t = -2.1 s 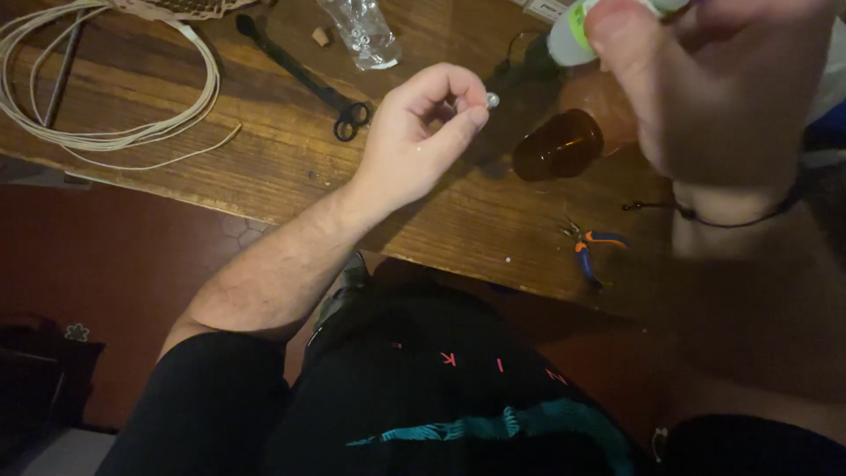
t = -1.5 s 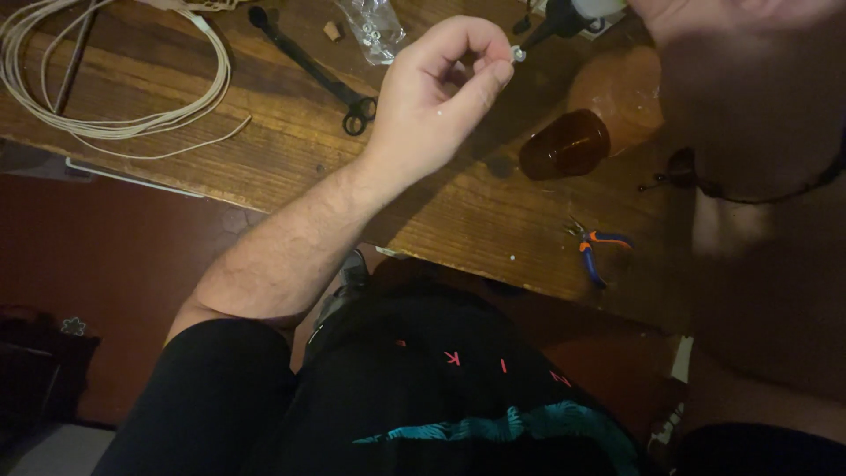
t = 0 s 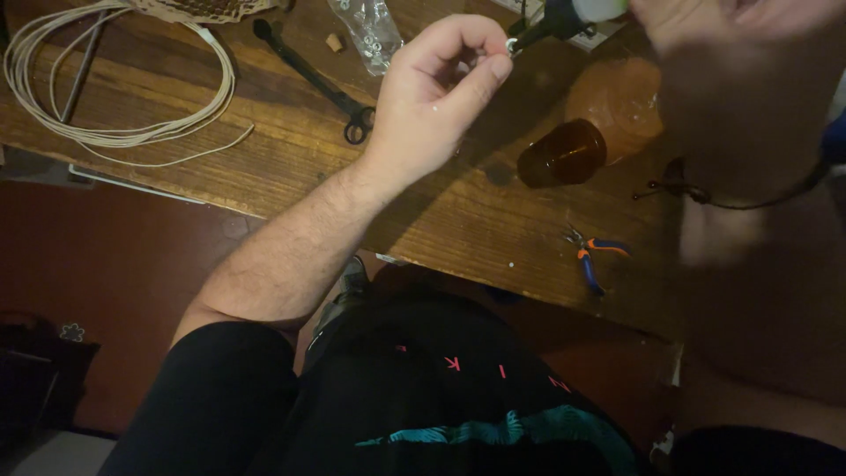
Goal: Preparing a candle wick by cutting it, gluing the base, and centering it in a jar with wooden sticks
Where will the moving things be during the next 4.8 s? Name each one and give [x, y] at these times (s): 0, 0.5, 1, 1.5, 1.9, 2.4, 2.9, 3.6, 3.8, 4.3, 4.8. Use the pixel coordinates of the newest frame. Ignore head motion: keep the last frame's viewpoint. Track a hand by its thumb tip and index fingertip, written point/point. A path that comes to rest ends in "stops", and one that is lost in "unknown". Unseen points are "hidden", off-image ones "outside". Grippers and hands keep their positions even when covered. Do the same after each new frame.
small glue bottle with black nozzle: [579, 13] [588, 8] [622, 3] outside [527, 42] [515, 50] stops
short wick with metal base: [509, 49] [506, 50] [498, 52] [457, 65] [392, 132] [387, 145] [458, 192] [620, 179] [601, 163] [567, 144] [552, 147]
left hand: [505, 59]/[503, 57] [501, 61]/[499, 60] [494, 63]/[490, 56] [455, 80]/[453, 73] [393, 141]/[391, 135] [383, 155]/[382, 147] [459, 183]/[457, 179] [506, 148]/[513, 148] [504, 152]/[515, 156] stops
right hand: [762, 94]/[770, 101] [777, 103]/[781, 101] unknown

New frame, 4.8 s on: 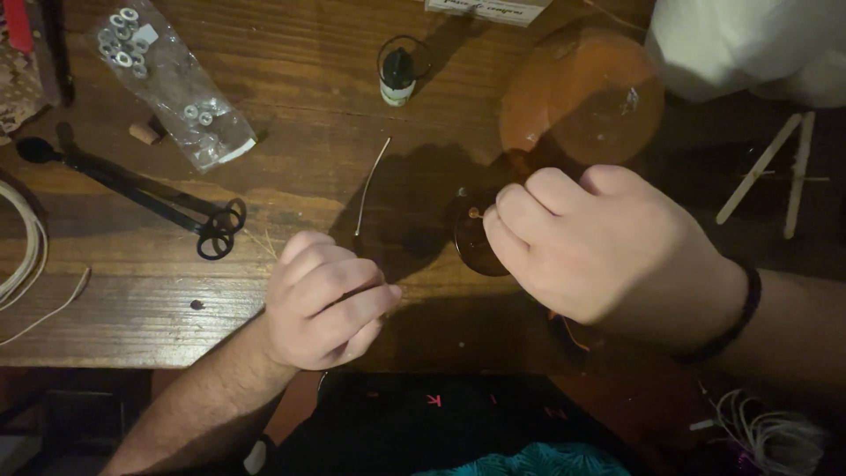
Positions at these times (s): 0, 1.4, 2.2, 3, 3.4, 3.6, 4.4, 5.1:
short wick with metal base: [478, 216] [469, 232] [469, 232] [469, 232] [469, 232] [469, 232] [469, 232] [475, 229]
metal straw: outside outside outside outside outside outside outside [577, 260]
coil of white wick cord: [19, 249] [19, 249] outside outside [2, 230] stops
left hand: [378, 303]/[397, 292] [143, 295]/[117, 304] outside outside outside [24, 386]/[21, 410] [409, 416]/[397, 410] [462, 237]/[465, 224]
right hand: [516, 222]/[514, 223] [530, 360]/[525, 340] [423, 379]/[412, 352] [414, 374]/[405, 348] [392, 405]/[379, 380] [355, 428]/[339, 404] [601, 472]/[589, 449] [544, 248]/[539, 240]

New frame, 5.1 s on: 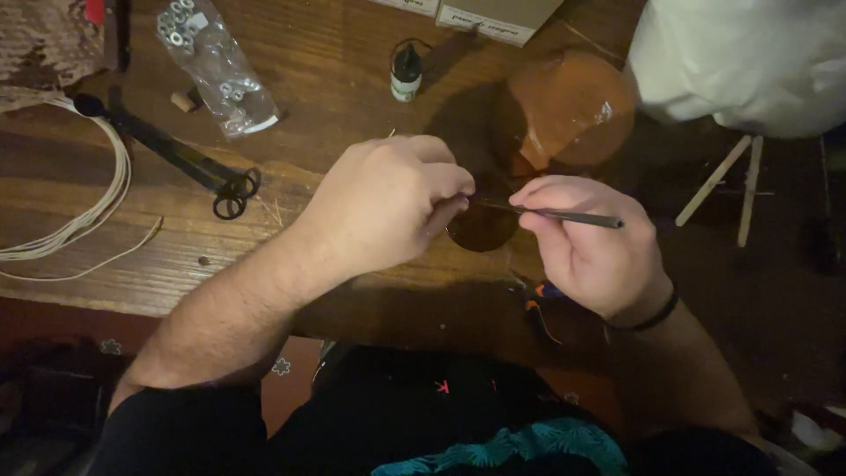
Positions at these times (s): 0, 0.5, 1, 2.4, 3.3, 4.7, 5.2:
short wick with metal base: [472, 200] [478, 197] [479, 198] [480, 192] [482, 191] [464, 232] [464, 232]
metal straw: [555, 214] [528, 211] [523, 219] [510, 239] [511, 237] [630, 294] [637, 307]
left hand: [460, 203]/[463, 192] [460, 198]/[476, 189] [465, 199]/[475, 194] [471, 189]/[486, 179] [474, 193]/[489, 181] [335, 239]/[354, 152] [297, 248]/[320, 225]
right hand: [529, 210]/[525, 205] [503, 212]/[503, 206] [496, 217]/[500, 211] [483, 233]/[487, 218] [484, 233]/[488, 217] [621, 306]/[630, 292] [632, 304]/[643, 288]

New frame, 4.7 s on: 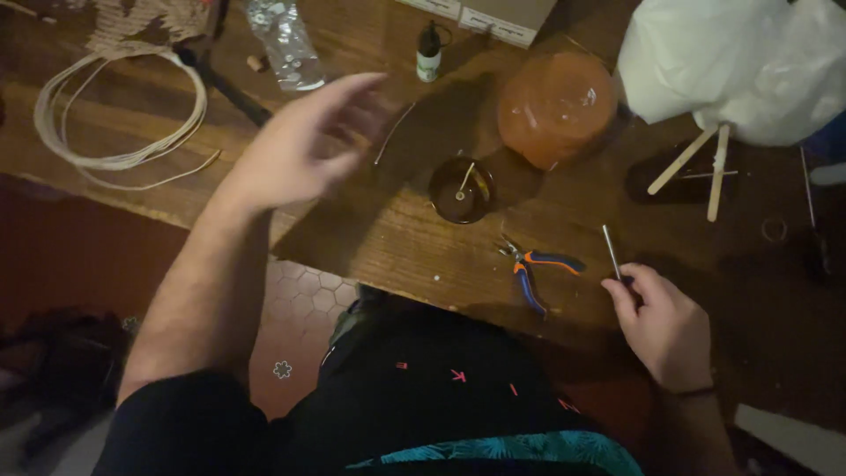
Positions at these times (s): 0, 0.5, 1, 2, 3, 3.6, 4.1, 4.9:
small glue bottle with black nozzle: [428, 54] [428, 54] [428, 54] [339, 5] hidden [326, 5] [317, 9] [327, 11]
short wick with metal base: [393, 131] [393, 131] [395, 112] [363, 57] [366, 55] [370, 57] [370, 60] [373, 63]
metal straw: [613, 260] [616, 258] [582, 257] [498, 255] stops
left hand: [359, 155]/[384, 81] [326, 176]/[348, 158] [373, 159]/[377, 165] [308, 54]/[305, 47] [303, 55]/[301, 44] [306, 56]/[304, 44] stops
right hand: [610, 287]/[620, 275] [618, 279]/[629, 263] [455, 91]/[477, 52] [355, 4]/outside unknown

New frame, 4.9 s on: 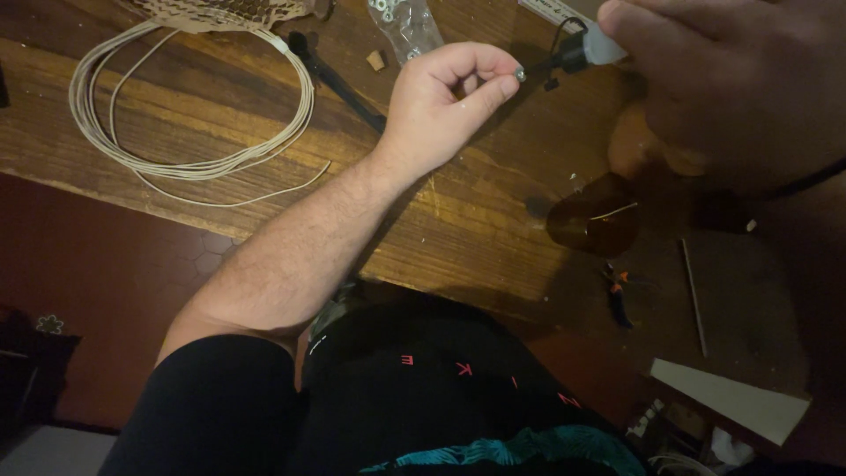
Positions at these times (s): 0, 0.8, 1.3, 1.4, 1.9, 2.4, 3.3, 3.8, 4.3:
small glue bottle with black nozzle: [595, 46] [649, 8] [588, 23] stops
right hand: [633, 124]/[617, 18] [758, 45]/[749, 34] outside/[659, 66] outside/[677, 58] outside/[675, 55] outside/[680, 54] outside/[648, 62] outside/[646, 66] outside/[652, 44]

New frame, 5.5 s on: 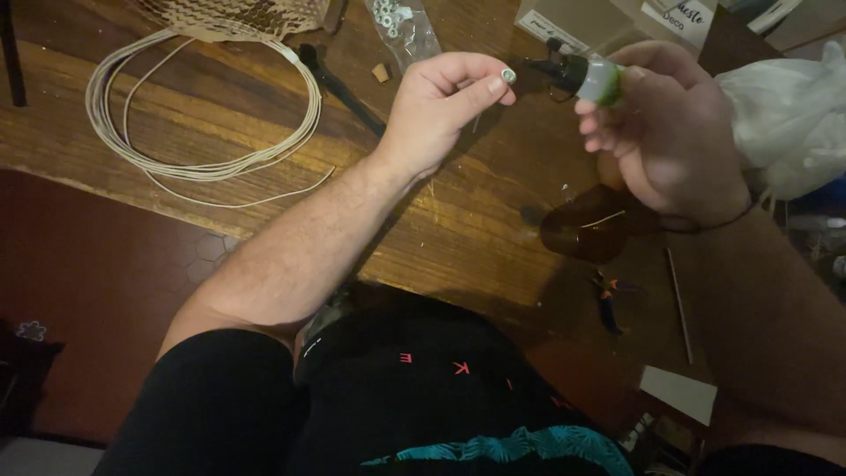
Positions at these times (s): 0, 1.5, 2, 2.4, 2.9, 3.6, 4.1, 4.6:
small glue bottle with black nozzle: [586, 77] [689, 50] [582, 106] stops
short wick with metal base: [506, 77] [506, 80] [499, 89] [497, 91] [501, 96] stops
left hand: [505, 83]/[510, 75] [503, 86]/[506, 77] [497, 95]/[498, 85] [496, 96]/[496, 91] [500, 100]/[499, 95] stops
right hand: [623, 75]/[609, 70] [650, 79]/[697, 22] [562, 129]/[573, 108] [579, 129]/[621, 68] [607, 95]/[618, 86] [618, 94]/[614, 88] [619, 91]/[614, 95] [649, 34]/[631, 56]

